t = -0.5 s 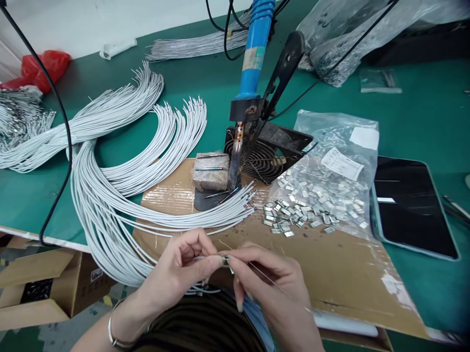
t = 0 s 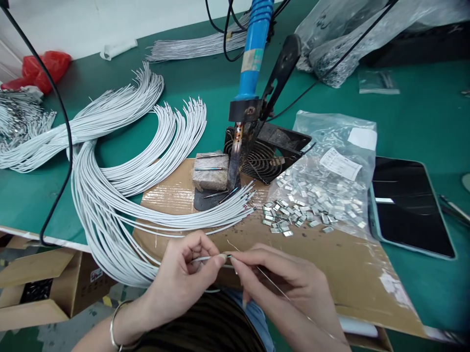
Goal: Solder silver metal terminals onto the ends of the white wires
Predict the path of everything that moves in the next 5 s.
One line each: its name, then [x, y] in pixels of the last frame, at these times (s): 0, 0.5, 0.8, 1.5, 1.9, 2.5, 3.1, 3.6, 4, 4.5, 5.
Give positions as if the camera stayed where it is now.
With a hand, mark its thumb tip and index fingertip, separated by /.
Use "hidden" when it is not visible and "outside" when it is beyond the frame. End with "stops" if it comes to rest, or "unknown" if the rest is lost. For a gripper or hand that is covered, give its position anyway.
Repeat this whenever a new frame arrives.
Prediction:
white wire: [201, 259] [200, 252] [201, 257] [200, 254] [202, 250] [203, 246] [205, 243] stops
thin solder wire: [273, 284] [252, 279] [269, 281] [244, 250] [284, 272] [283, 260] [272, 270] [270, 270] [271, 269] [271, 266] [266, 279]
silver metal terminal: [228, 256] [222, 245] [227, 250] [225, 246] [228, 244] [229, 239] [231, 238] stops
left hand: [232, 252]/[215, 264] [224, 242]/[218, 250] [229, 245]/[221, 256] [229, 241]/[219, 252] [226, 240]/[218, 249] [224, 235]/[222, 247] [228, 233]/[226, 244] [231, 231]/[230, 244] [230, 233]/[231, 245] stops
right hand: [231, 257]/[222, 264] [227, 258]/[218, 252] [230, 250]/[223, 244] [233, 257]/[221, 250] [241, 244]/[232, 235] [242, 239]/[233, 234] [234, 245]/[228, 235] [235, 243]/[231, 232] [237, 243]/[232, 233] [238, 240]/[233, 233] [238, 248]/[231, 246]

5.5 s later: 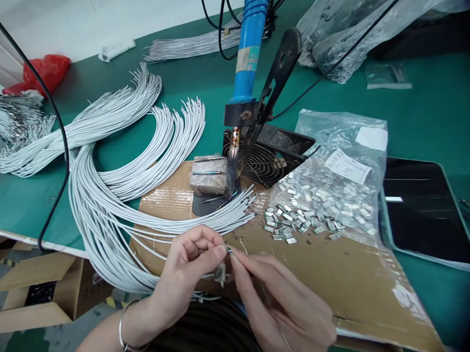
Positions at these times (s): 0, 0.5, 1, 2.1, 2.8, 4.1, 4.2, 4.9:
white wire: [203, 254] [206, 254] [206, 253] [208, 245] [203, 223] [204, 213] [204, 212] [205, 208]
thin solder wire: [267, 298] [296, 281] [287, 280] [252, 241] [274, 261] [278, 246] [275, 239] [279, 233]
silver metal terminal: [228, 249] [254, 252] [238, 247] [237, 240] [227, 216] [228, 204] [227, 204] [230, 199]
left hand: [232, 242]/[222, 255] [230, 245]/[225, 256] [230, 243]/[227, 254] [231, 239]/[228, 248] [223, 217]/[219, 224] [220, 206]/[220, 213] [219, 204]/[220, 211] [221, 200]/[221, 208]
right hand: [236, 258]/[225, 254] [255, 246]/[251, 248] [244, 246]/[237, 238] [275, 243]/[261, 224] [246, 232]/[249, 247] [243, 215]/[248, 229] [245, 213]/[249, 227] [247, 205]/[254, 222]

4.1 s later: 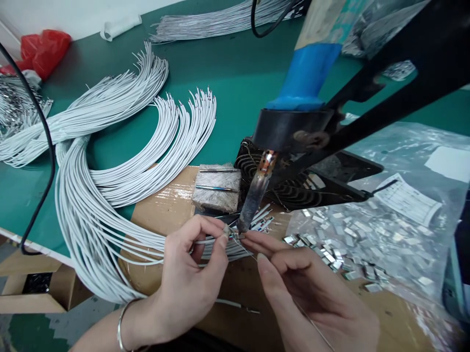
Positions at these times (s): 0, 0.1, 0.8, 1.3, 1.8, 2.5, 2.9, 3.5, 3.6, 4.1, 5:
thin solder wire: [306, 317] [302, 306] [314, 306] [313, 305] [310, 304] [311, 308] [306, 307] [306, 310] stops
right hand: [256, 253]/[262, 276] [258, 251]/[264, 275] [265, 247]/[272, 274] [265, 249]/[273, 275] [264, 247]/[272, 273] [260, 247]/[267, 270] [261, 248]/[268, 274] [261, 247]/[264, 269] [260, 247]/[263, 269] [257, 251]/[263, 272] [256, 251]/[262, 270]

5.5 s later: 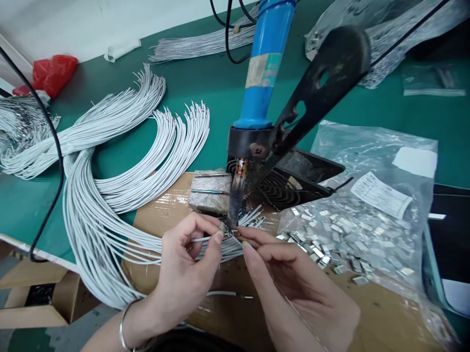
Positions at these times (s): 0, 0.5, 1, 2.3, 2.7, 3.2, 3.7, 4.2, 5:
white wire: [201, 240] [202, 239] [201, 239] [197, 247] [200, 247] [206, 255] [206, 256] [205, 257] [200, 247]
thin solder wire: [287, 299] [285, 297] [283, 296] [279, 282] [281, 293] [296, 311] [300, 315] [299, 317] [288, 303]
left hand: [221, 233]/[218, 243] [223, 232]/[223, 245] [220, 230]/[221, 241] [224, 236]/[216, 243] [225, 235]/[219, 246] [218, 246]/[224, 253] [218, 247]/[224, 255] [219, 246]/[224, 255] [222, 234]/[221, 244]
right hand: [245, 246]/[250, 264] [244, 246]/[249, 261] [243, 243]/[246, 257] [281, 260]/[281, 287] [255, 256]/[254, 276] [258, 251]/[259, 279] [257, 255]/[259, 282] [255, 254]/[256, 280] [251, 250]/[253, 274]

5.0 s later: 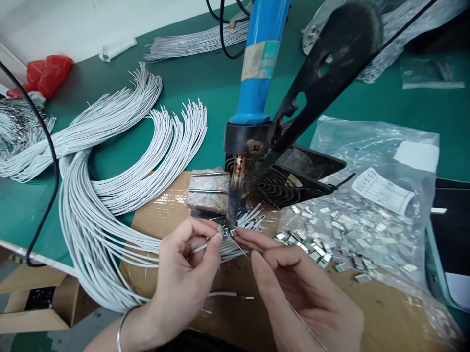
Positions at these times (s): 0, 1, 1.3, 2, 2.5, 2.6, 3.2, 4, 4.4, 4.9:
white wire: [199, 248] [200, 247] [200, 247] [203, 252] [208, 256] [208, 257] [208, 256] [200, 246] stops
thin solder wire: [289, 305] [295, 308] [299, 306] [291, 286] [290, 279] [290, 279] [292, 280] [307, 311] [296, 303] [296, 303]
left hand: [221, 234]/[220, 245] [225, 234]/[220, 242] [223, 234]/[221, 242] [218, 240]/[222, 249] [221, 246]/[228, 255] [222, 247]/[228, 257] [221, 246]/[228, 253] [223, 236]/[219, 242] [228, 236]/[219, 239] [230, 238]/[219, 240]
right hand: [251, 250]/[253, 275] [256, 249]/[258, 276] [257, 244]/[257, 273] [253, 236]/[243, 234] [234, 239]/[239, 231] [234, 238]/[240, 232] [235, 240]/[241, 233] [274, 247]/[266, 248] [256, 247]/[258, 268] [255, 246]/[260, 271]

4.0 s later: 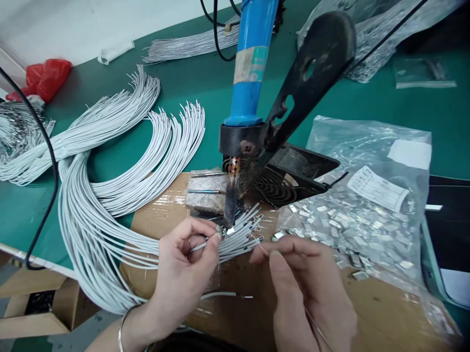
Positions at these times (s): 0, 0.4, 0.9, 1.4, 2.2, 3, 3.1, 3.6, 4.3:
thin solder wire: [305, 309] [293, 301] [293, 301] [292, 301] [295, 304] stops
right hand: [272, 246]/[264, 248] [253, 247]/[256, 267] [253, 246]/[258, 270] [253, 246]/[258, 270] [253, 247]/[258, 271] [254, 249]/[260, 276] [253, 246]/[258, 273] stops

